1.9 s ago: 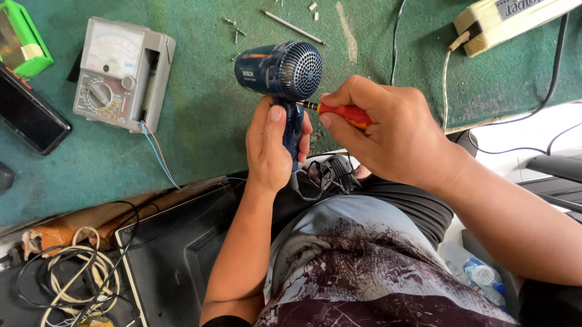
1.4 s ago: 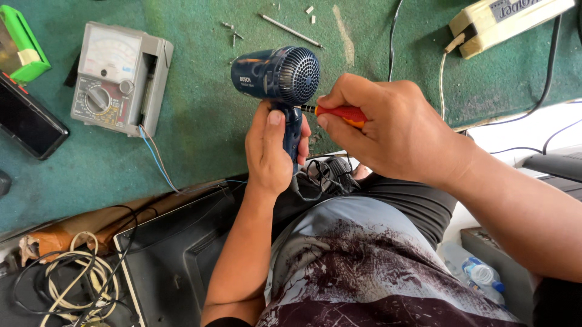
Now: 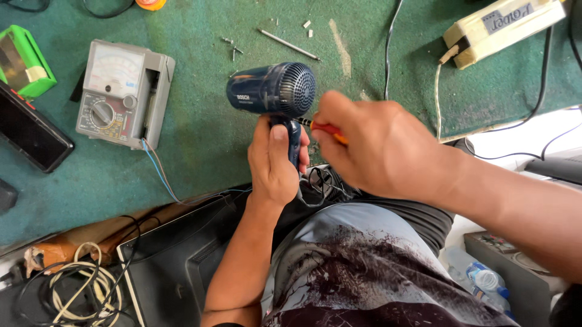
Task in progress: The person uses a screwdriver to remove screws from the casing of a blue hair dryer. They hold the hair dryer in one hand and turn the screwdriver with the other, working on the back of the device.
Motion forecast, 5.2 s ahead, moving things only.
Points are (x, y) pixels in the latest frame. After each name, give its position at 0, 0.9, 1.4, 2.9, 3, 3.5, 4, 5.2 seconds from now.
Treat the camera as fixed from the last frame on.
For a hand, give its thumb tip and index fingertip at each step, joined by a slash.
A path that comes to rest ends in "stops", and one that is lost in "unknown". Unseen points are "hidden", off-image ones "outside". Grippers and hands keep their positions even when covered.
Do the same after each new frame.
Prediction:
red and yellow screwdriver: (327, 129) (333, 135) (337, 139) hidden (317, 133) (327, 135) (326, 134) (341, 136)
left hand: (277, 126)/(298, 137) (283, 126)/(299, 138) (270, 128)/(296, 122) (282, 133)/(294, 141) (275, 131)/(289, 131) (274, 131)/(287, 133) (284, 134)/(292, 140) (285, 133)/(291, 127)
right hand: (322, 135)/(328, 124) (321, 134)/(330, 125) (328, 145)/(328, 135) (316, 140)/(322, 128) (311, 136)/(318, 126) (314, 142)/(326, 131) (318, 139)/(328, 129) (330, 145)/(330, 130)

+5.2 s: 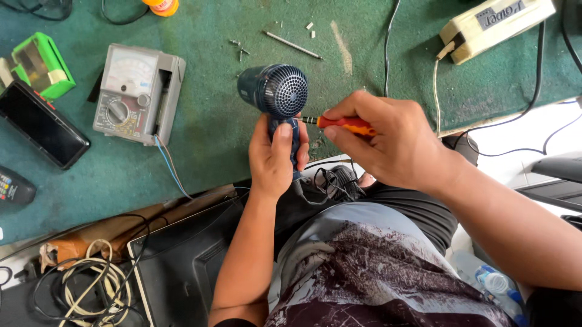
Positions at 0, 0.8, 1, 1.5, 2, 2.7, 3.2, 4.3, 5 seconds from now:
left hand: (288, 125)/(294, 121) (291, 127)/(293, 126) (294, 128)/(295, 129) (299, 128)/(298, 128) (295, 131)/(287, 107) (287, 125)/(293, 120) (300, 127)/(297, 129) (305, 128)/(299, 123) (309, 132)/(296, 117)
right hand: (330, 133)/(330, 119) (323, 130)/(324, 124) (321, 132)/(329, 127) (312, 130)/(328, 125) (337, 141)/(337, 132) (331, 140)/(332, 131) (332, 138)/(334, 120) (332, 130)/(335, 127) (327, 124)/(333, 123)

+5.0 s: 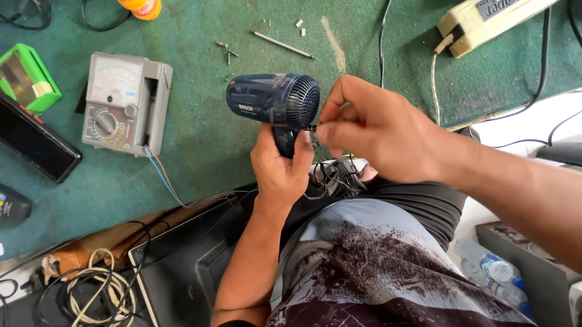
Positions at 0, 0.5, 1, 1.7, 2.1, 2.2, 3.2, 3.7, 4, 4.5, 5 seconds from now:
dark blue Bosch hair dryer: (276, 105) (275, 107) (275, 106) (265, 101) (273, 94) (275, 93) (278, 93) (277, 92) (278, 93) (277, 93) (285, 99)
red and yellow screwdriver: (327, 130) (334, 135) (338, 136) (346, 132) (341, 124) (340, 119) (333, 115) (331, 116) (327, 119) (322, 122) (338, 123)
left hand: (304, 136)/(289, 120) (303, 135)/(289, 122) (302, 134)/(299, 133) (290, 129)/(289, 120) (296, 123)/(297, 117) (298, 124)/(298, 118) (300, 124)/(298, 129) (301, 123)/(297, 130) (302, 122)/(298, 133) (302, 121)/(300, 131) (307, 127)/(299, 120)
right hand: (321, 130)/(327, 127) (325, 137)/(329, 135) (336, 139)/(337, 131) (336, 139)/(338, 126) (329, 133)/(336, 120) (328, 125)/(332, 118) (321, 120)/(322, 111) (320, 122)/(321, 113) (318, 123)/(320, 115) (321, 123)/(336, 126) (327, 129)/(331, 121)

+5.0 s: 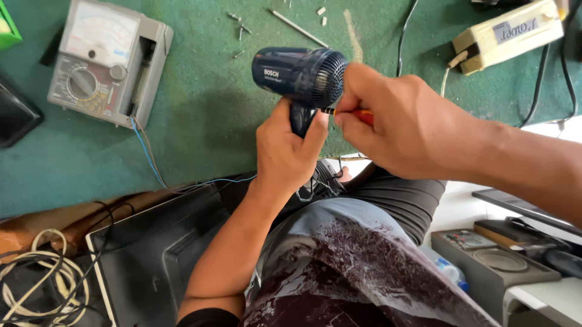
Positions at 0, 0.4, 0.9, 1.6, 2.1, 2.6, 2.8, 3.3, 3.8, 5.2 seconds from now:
dark blue Bosch hair dryer: (300, 83) (300, 87) (293, 78) (294, 82) stops
red and yellow screwdriver: (358, 115) (341, 120) (352, 113) (354, 116) (346, 114) (340, 112) (365, 119) (359, 121) stops
left hand: (320, 116)/(309, 107) (322, 121)/(307, 106) (315, 111)/(314, 114) (317, 116)/(307, 111) (314, 118)/(312, 123) (314, 114)/(311, 116) (313, 111)/(311, 115) (316, 115)/(309, 121) stops
right hand: (345, 120)/(351, 112) (359, 140)/(342, 130) (346, 123)/(337, 118) (343, 118)/(350, 113) (337, 134)/(345, 106) (347, 117)/(339, 109) (357, 128)/(351, 115) (348, 123)/(353, 123) (344, 126)/(350, 119) (347, 126)/(352, 117)

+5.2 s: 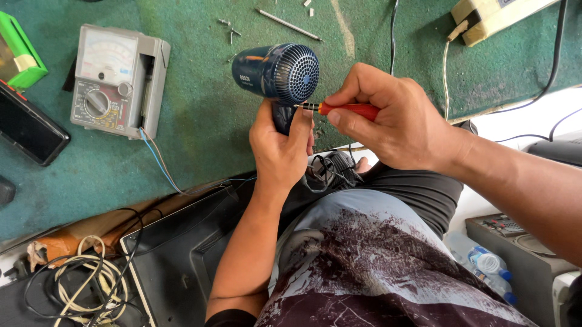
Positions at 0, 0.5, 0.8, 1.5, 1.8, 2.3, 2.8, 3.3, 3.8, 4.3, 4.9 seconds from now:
red and yellow screwdriver: (342, 110) (341, 109) (342, 105) (345, 109) (344, 108) (344, 113) (330, 118) (347, 114) (360, 115) (354, 108) (346, 108)
left hand: (305, 110)/(302, 116) (306, 109)/(302, 115) (306, 110)/(305, 115) (307, 110)/(302, 119) (308, 108)/(303, 114) (308, 115)/(299, 106) (310, 118)/(294, 101) (298, 104)/(299, 103) (307, 108)/(306, 109) stops
right hand: (334, 116)/(338, 106) (334, 116)/(336, 108) (334, 110)/(338, 101) (338, 116)/(342, 106) (337, 115)/(340, 107) (338, 119)/(339, 115) (344, 131)/(331, 127) (338, 124)/(342, 108) (352, 119)/(345, 117) (344, 114)/(344, 102) (326, 118)/(338, 103)

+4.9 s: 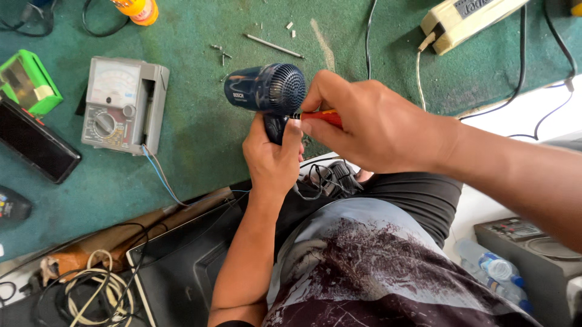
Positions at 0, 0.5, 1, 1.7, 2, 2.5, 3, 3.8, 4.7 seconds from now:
red and yellow screwdriver: (320, 116) (315, 127) (317, 112) (316, 120) (307, 118) (315, 121) (326, 123) (343, 126) (334, 119)
right hand: (302, 126)/(313, 112) (315, 130)/(337, 134) (306, 121)/(305, 120) (320, 126)/(314, 98) (310, 123)/(311, 120) (319, 137)/(318, 101) (332, 129)/(321, 122) (337, 135)/(342, 118) (326, 123)/(327, 114)

